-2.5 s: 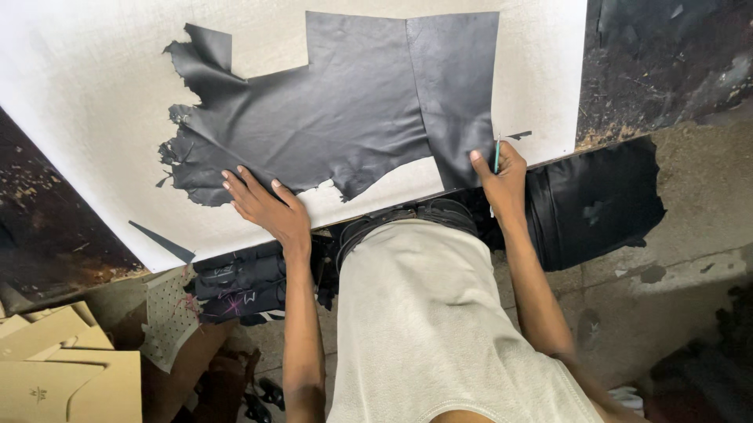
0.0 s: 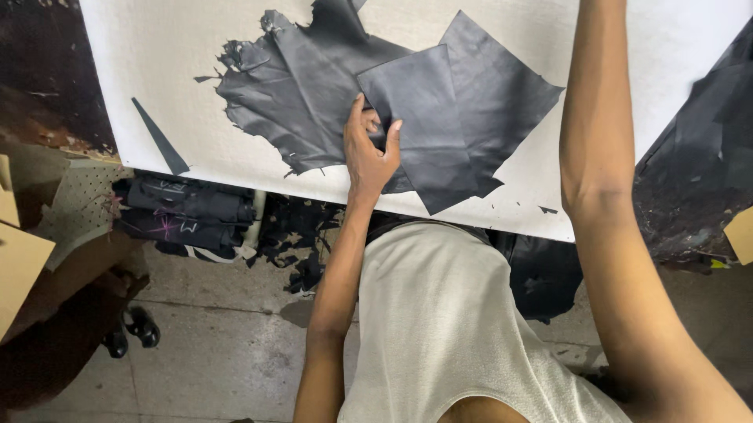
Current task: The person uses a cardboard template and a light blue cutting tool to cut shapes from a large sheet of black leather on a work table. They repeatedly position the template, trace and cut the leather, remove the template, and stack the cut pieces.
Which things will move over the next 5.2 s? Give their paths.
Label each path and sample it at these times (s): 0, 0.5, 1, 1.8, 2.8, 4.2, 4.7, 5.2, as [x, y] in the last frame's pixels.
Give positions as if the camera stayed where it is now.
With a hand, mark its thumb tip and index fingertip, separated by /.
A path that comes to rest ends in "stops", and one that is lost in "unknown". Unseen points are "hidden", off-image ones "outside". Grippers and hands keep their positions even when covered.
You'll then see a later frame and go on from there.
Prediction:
light blue cutting tool: hidden hidden [596, 296] [554, 258] [535, 125] [541, 129] [540, 131] [546, 119]
yellow cardboard template with hole: hidden hidden [698, 223] [641, 218] [433, 99] [468, 93] [474, 95] [465, 87]
cut black leather panel: [418, 123] [453, 57] hidden hidden hidden hidden hidden hidden
left hand: [401, 126]/[364, 99] [461, 104]/[468, 88] unknown

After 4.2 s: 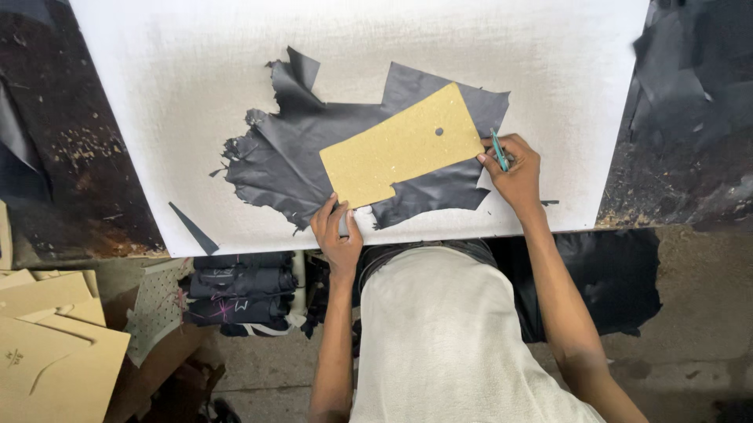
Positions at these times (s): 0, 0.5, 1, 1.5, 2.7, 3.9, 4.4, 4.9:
light blue cutting tool: [499, 150] [499, 152] [501, 140] [505, 146] [345, 146] [433, 147] [431, 170] [418, 197]
yellow cardboard template with hole: [402, 146] [408, 146] [399, 142] [398, 149] [326, 178] [326, 187] stops
small colorful packet: hidden [70, 405] [70, 405] [70, 405] [70, 405] [70, 405] outside [242, 268]
left hand: [348, 211]/[347, 203] [351, 211]/[348, 203] [352, 212]/[349, 204] [352, 211]/[350, 203] [395, 213]/[362, 176] outside outside [248, 271]/[242, 262]
right hand: [480, 155]/[483, 147] [481, 157]/[484, 145] [479, 146]/[483, 141] [486, 152]/[489, 144] [328, 169]/[298, 159] [442, 164]/[436, 155] [440, 185]/[441, 179] [416, 206]/[422, 198]

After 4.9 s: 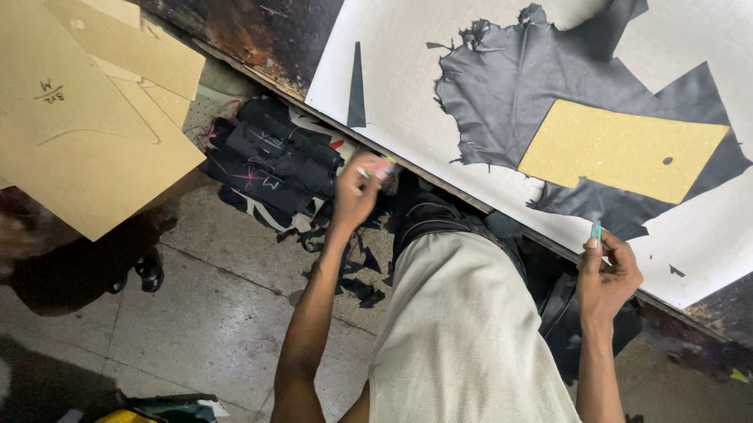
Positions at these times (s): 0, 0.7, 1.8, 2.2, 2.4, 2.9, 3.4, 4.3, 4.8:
light blue cutting tool: [597, 233] [584, 236] [712, 158] [703, 139] [673, 203] [748, 291] [638, 187] [748, 242] [537, 156]
yellow cardboard template with hole: [621, 150] [621, 150] [696, 136] [667, 130] [667, 130] [675, 138] [633, 117] [629, 134] [626, 129]
left hand: [373, 172]/[372, 160] [428, 218]/[438, 212] [656, 174]/[693, 127] [633, 177]/[688, 130] [638, 175]/[690, 125] [608, 158]/[632, 120] [533, 155]/[577, 97] [516, 148]/[576, 102] [559, 125]/[585, 109]
right hand: [592, 239]/[595, 235] [582, 240]/[583, 236] [712, 156]/[727, 140] [698, 145]/[704, 130] [675, 199]/[686, 183] [685, 248]/[681, 239] [584, 187]/[570, 156] [677, 231]/[672, 202] [531, 158]/[541, 139]

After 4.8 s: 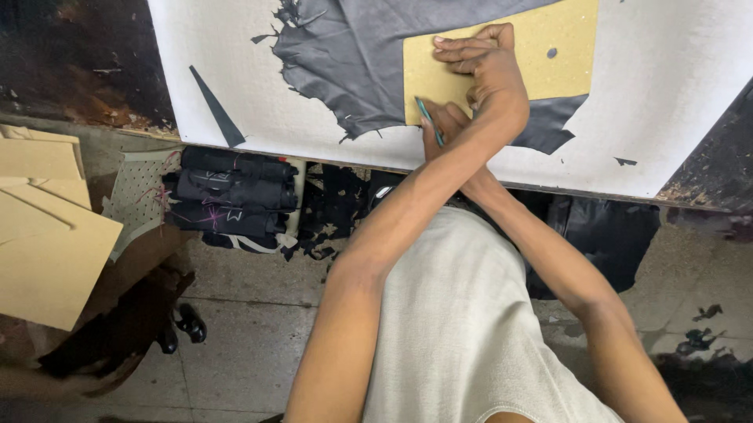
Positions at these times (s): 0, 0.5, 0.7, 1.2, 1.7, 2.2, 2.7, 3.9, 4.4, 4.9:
light blue cutting tool: [429, 120] [377, 25] [442, 51] [604, 117] [601, 103] [604, 100] [604, 100] [547, 99] outside hidden
yellow cardboard template with hole: [500, 56] [487, 35] [474, 31] [491, 65] [492, 68] [478, 75] [475, 73] [452, 67] [438, 73] outside
left hand: [454, 63]/[470, 35] [461, 60]/[468, 38] [468, 58]/[471, 38] [396, 116]/[397, 100] [409, 128]/[406, 98] [406, 121]/[403, 97] [404, 119]/[404, 98] [385, 61]/[394, 40] [359, 96]/[344, 84] [19, 303]/[7, 302]
right hand: [426, 125]/[425, 101] [379, 35]/[382, 16] [378, 85]/[380, 66] [578, 109]/[591, 101] [575, 100]/[584, 103] [576, 91]/[585, 103] [584, 91]/[590, 86] [492, 118]/[468, 88] [641, 1]/outside outside

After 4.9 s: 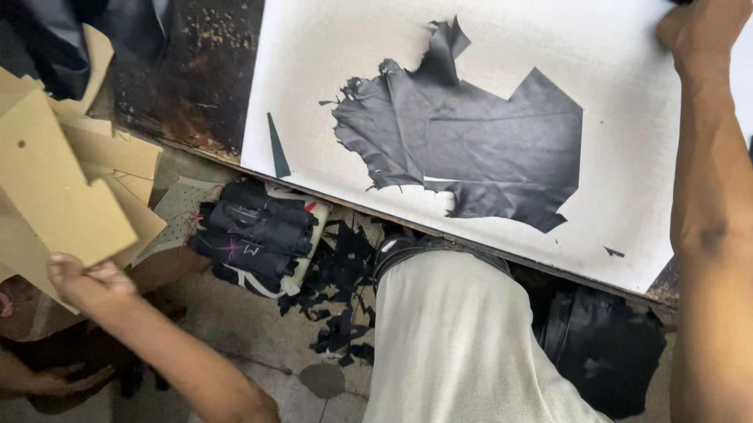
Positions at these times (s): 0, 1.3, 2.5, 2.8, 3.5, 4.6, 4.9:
large black leather sheet: [418, 129] [417, 133] [358, 114] stops
light blue cutting tool: hidden [556, 171] outside [685, 172] [524, 233] [423, 210] [462, 208]
cut black leather panel: [504, 147] [505, 171] [596, 115] hidden hidden hidden hidden
left hand: [67, 250]/[58, 248] [396, 164]/[397, 152] [374, 280]/[380, 268] [429, 266]/[430, 252] [442, 209]/[428, 179] [393, 191]/[393, 181] [417, 220]/[416, 193]
right hand: [681, 16]/[678, 3] [537, 172]/[550, 170] [723, 112]/[731, 104] unknown

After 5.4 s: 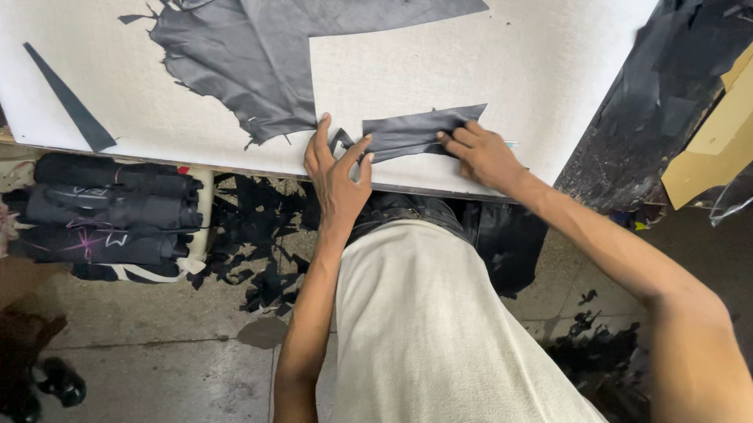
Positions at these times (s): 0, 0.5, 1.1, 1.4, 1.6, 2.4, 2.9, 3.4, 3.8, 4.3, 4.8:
large black leather sheet: [253, 53] [253, 53] [253, 53] [253, 53] [253, 53] [253, 53] outside [105, 121] hidden hidden hidden
light blue cutting tool: [506, 145] [499, 113] [513, 128] [557, 119] [672, 104] [724, 97] [654, 90] hidden hidden hidden hidden
black leather strip: [421, 132] [416, 128] [429, 108] [491, 121] [534, 97] hidden hidden hidden hidden hidden hidden
narrow dark triangular strip: [73, 103] [73, 103] [73, 103] [73, 103] [73, 103] [73, 103] [73, 103] [73, 103] [8, 121] [80, 85] hidden
hook-shaped black leather scrap: [342, 141] [370, 116] [370, 116] [370, 116] [370, 116] [360, 118] [354, 104] [354, 104] [354, 104] hidden hidden
left hand: [371, 161]/[371, 142] [441, 137]/[459, 109] [472, 101]/[475, 78] [510, 123]/[510, 108] [533, 89]/[537, 78] [421, 138]/[416, 131] [198, 54]/[157, 55] [134, 120]/[135, 111] outside [52, 169]/[23, 156] [245, 201]/[237, 159]
right hand: [462, 159]/[439, 134] [488, 123]/[488, 107] [499, 136]/[501, 121] [512, 123]/[519, 110] [608, 93]/[606, 96] [675, 68]/[687, 66] outside [177, 113]/[131, 80] unknown

